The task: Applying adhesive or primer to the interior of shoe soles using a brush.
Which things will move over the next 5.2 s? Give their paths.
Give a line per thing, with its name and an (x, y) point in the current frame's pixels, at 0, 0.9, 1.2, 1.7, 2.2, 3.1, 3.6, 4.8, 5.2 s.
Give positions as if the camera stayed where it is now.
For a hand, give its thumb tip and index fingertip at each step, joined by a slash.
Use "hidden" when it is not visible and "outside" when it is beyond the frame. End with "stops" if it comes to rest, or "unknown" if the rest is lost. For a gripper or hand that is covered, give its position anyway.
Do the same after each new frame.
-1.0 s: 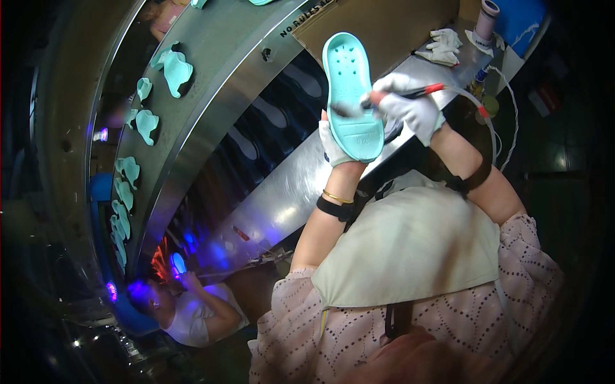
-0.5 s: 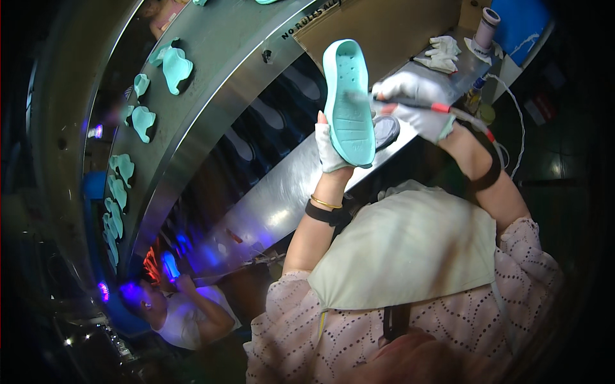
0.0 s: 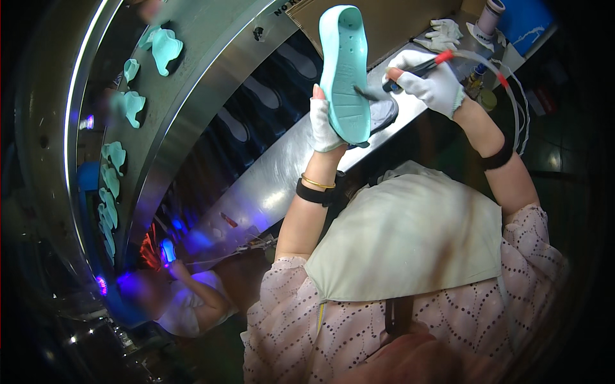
turquoise shoe sole: (345, 77) (341, 81) (327, 79) (203, 14) (135, 98) stops
turquoise shoe sole: (165, 50) (165, 50) (165, 50) (165, 50) (168, 47) (321, 155) (323, 151) (288, 123) (298, 117)
black and red glue brush with hose: (408, 75) (396, 43) (385, 25) (371, 25) (388, 57) (352, 78) (339, 139) (374, 151) (366, 147)
left hand: (312, 86)/(348, 74) (308, 94)/(349, 77) (291, 97)/(333, 77) (187, 36)/(216, 6) (183, 80)/(176, 75) (256, 121)/(312, 94) (262, 118)/(312, 96) (254, 145)/(297, 96) (249, 126)/(319, 93)
right hand: (392, 78)/(392, 81) (375, 36)/(369, 38) (361, 22)/(355, 17) (360, 31)/(352, 15) (382, 62)/(375, 46) (330, 90)/(326, 77) (328, 141)/(324, 135) (352, 160)/(353, 158) (355, 164)/(352, 152)

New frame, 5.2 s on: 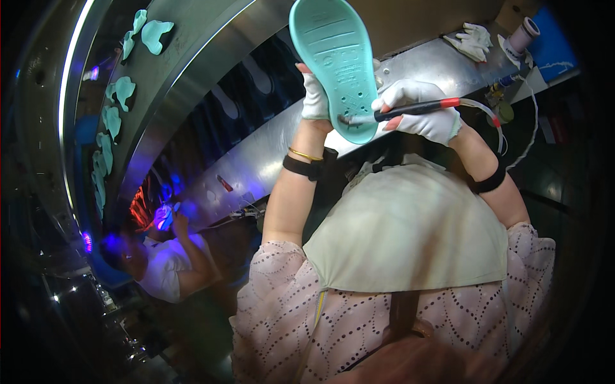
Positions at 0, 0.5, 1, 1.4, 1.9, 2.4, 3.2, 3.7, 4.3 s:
turquoise shoe sole: (339, 67) (356, 79) (356, 83) (314, 97) (370, 104) (353, 92) (359, 68) (352, 60) (366, 65)
black and red glue brush with hose: (404, 110) (400, 117) (408, 96) (417, 72) (406, 79) (400, 111) (409, 123) (405, 115) (386, 120)
left hand: (285, 67)/(362, 51) (332, 49)/(366, 62) (340, 48)/(364, 65) (274, 69)/(326, 66) (329, 78)/(371, 71) (305, 74)/(350, 57) (320, 75)/(367, 58) (309, 64)/(358, 47) (317, 56)/(350, 56)
right hand: (390, 125)/(389, 113) (389, 131)/(388, 123) (397, 109)/(396, 103) (405, 77)/(402, 68) (383, 80)/(382, 71) (384, 117)/(385, 108) (389, 121)/(392, 115) (381, 123)/(384, 119) (371, 135)/(368, 120)

